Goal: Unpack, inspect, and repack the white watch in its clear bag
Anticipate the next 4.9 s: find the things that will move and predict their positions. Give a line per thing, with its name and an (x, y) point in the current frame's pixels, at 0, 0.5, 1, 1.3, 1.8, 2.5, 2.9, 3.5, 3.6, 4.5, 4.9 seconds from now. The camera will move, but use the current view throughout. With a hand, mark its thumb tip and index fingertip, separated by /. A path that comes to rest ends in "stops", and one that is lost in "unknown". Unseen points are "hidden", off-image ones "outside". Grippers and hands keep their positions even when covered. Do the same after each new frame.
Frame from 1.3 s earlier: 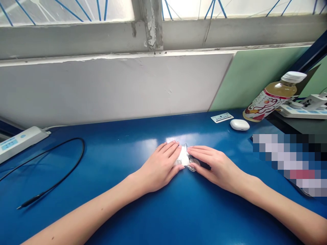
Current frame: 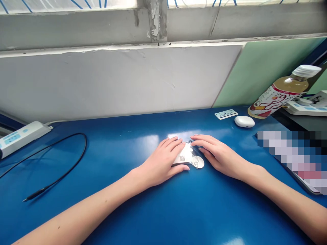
clear plastic bag with white card and round tag: (185, 154) (191, 153) (195, 153) (196, 163) (196, 168) (195, 167) (194, 155) (193, 153) (193, 154) (188, 152) (186, 153)
white wristwatch: hidden hidden (198, 148) (197, 155) (196, 160) (195, 161) (194, 152) (193, 149) (192, 149) (190, 148) (190, 153)
left hand: (190, 167)/(190, 146) (188, 164)/(190, 144) (183, 159)/(185, 147) (185, 157)/(178, 159) (182, 157)/(179, 156) (183, 157)/(189, 149) (184, 159)/(188, 146) (180, 153)/(181, 149) (180, 152)/(181, 148) (182, 161)/(183, 138) (188, 169)/(185, 141)
right hand: (203, 151)/(190, 147) (209, 147)/(202, 148) (207, 136)/(203, 139) (201, 142)/(198, 144) (201, 146)/(196, 141) (197, 181)/(192, 145) (198, 167)/(191, 138) (198, 165)/(193, 136) (198, 165)/(192, 136) (202, 151)/(196, 138) (204, 157)/(196, 146)

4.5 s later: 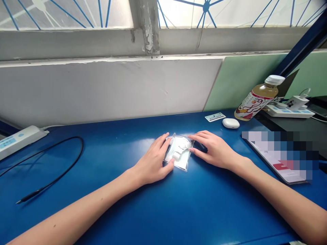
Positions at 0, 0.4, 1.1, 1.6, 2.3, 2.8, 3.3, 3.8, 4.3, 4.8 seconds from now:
left hand: (173, 160)/(174, 140) (179, 168)/(176, 143) (177, 159)/(175, 144) (174, 156)/(174, 149) (179, 166)/(176, 147) (178, 165)/(176, 148) (177, 165)/(177, 147) (176, 163)/(174, 149) (181, 166)/(174, 148) (179, 161)/(175, 149)
right hand: (191, 151)/(186, 139) (193, 156)/(186, 146) (193, 153)/(186, 149) (191, 156)/(186, 143) (190, 153)/(184, 132) (192, 150)/(182, 133) (194, 147)/(182, 142) (193, 152)/(189, 154) (192, 152)/(188, 152) (190, 157)/(185, 150)

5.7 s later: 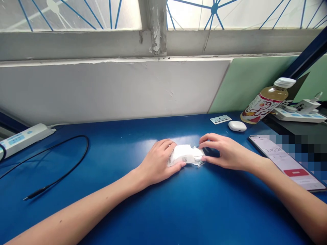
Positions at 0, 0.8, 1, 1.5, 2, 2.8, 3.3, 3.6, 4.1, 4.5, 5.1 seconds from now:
white wristwatch: (197, 154) (200, 155) (200, 153) (213, 139) (224, 123) (214, 150) (189, 123) (183, 130) (181, 136) stops
left hand: (184, 164)/(179, 150) (185, 166)/(180, 151) (185, 165)/(179, 152) (184, 165)/(180, 151) (183, 164)/(181, 146) (192, 169)/(196, 158) (194, 151)/(202, 161) (189, 149)/(198, 162) (187, 147)/(198, 161) (185, 143)/(192, 153) (184, 139)/(195, 155)
right hand: (202, 159)/(198, 151) (198, 161)/(192, 154) (200, 158)/(192, 153) (215, 139)/(209, 139) (225, 125)/(220, 122) (200, 155)/(201, 157) (190, 105)/(171, 109) (185, 113)/(169, 116) (187, 113)/(164, 122) (180, 116)/(173, 122) (175, 126)/(166, 124)

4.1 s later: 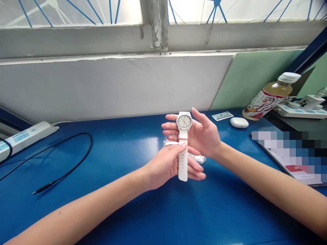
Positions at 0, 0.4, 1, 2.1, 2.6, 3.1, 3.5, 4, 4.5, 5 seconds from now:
white wristwatch: (183, 131) (184, 131) (185, 130) (188, 122) (181, 140) (186, 134) (185, 133) (176, 118) (195, 145) (205, 140)
left hand: (189, 142)/(200, 156) (188, 139)/(195, 148) (187, 134)/(198, 150) (189, 133)/(193, 133) (191, 161)/(192, 163) (195, 145)/(200, 154) (194, 145)/(199, 151) (174, 132)/(177, 132) (183, 149)/(189, 143) (186, 158)/(184, 145)
right hand: (189, 109)/(167, 118) (182, 112)/(175, 117) (178, 121)/(168, 120) (187, 103)/(179, 105) (171, 127)/(164, 128) (178, 114)/(169, 114) (181, 114)/(170, 115) (196, 122)/(187, 111) (202, 147)/(200, 144) (209, 137)/(207, 138)

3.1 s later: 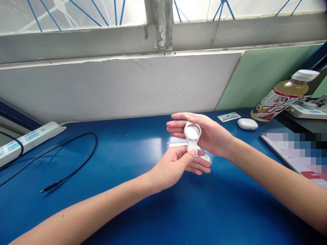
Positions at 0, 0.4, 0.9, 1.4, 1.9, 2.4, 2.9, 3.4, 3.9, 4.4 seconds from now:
white wristwatch: (192, 136) (190, 135) (181, 119) (201, 147) (211, 142) (213, 144) (205, 149) (200, 151) (199, 151) hidden
left hand: (202, 147)/(206, 157) (200, 147)/(205, 154) (178, 134)/(182, 133) (188, 152)/(194, 145) (191, 160)/(189, 146) (189, 155)/(188, 145) (191, 160)/(189, 146) (191, 160)/(189, 147) (191, 161)/(189, 147) (192, 163)/(189, 150)
right hand: (184, 115)/(174, 115) (186, 115)/(175, 116) (203, 123)/(193, 112) (209, 150)/(207, 147) (215, 139)/(214, 139) (217, 141)/(216, 145) (208, 151)/(200, 148) (205, 152)/(202, 151) (206, 156)/(200, 155) (208, 152)/(200, 150)

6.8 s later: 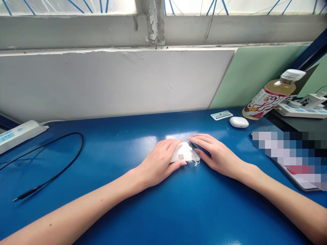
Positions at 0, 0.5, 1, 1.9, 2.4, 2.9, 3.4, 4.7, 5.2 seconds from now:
clear plastic bag with white card and round tag: (182, 153) (189, 150) (192, 165) (188, 157) (189, 157) (189, 157) (184, 151) (185, 154) (186, 154)
white wristwatch: hidden (193, 145) (191, 159) (187, 151) (188, 152) (187, 152) (186, 147) (189, 152) (190, 153)
left hand: (186, 164)/(187, 145) (183, 163)/(187, 144) (191, 185)/(191, 143) (189, 178)/(179, 140) (189, 182)/(181, 140) (188, 181)/(181, 141) (179, 157)/(179, 143) (184, 168)/(180, 144) (184, 171)/(177, 142)
right hand: (198, 150)/(187, 141) (208, 142)/(203, 143) (197, 144)/(195, 150) (197, 176)/(191, 137) (199, 176)/(190, 138) (199, 173)/(191, 137) (199, 157)/(201, 153) (201, 165)/(194, 140) (204, 167)/(195, 140)

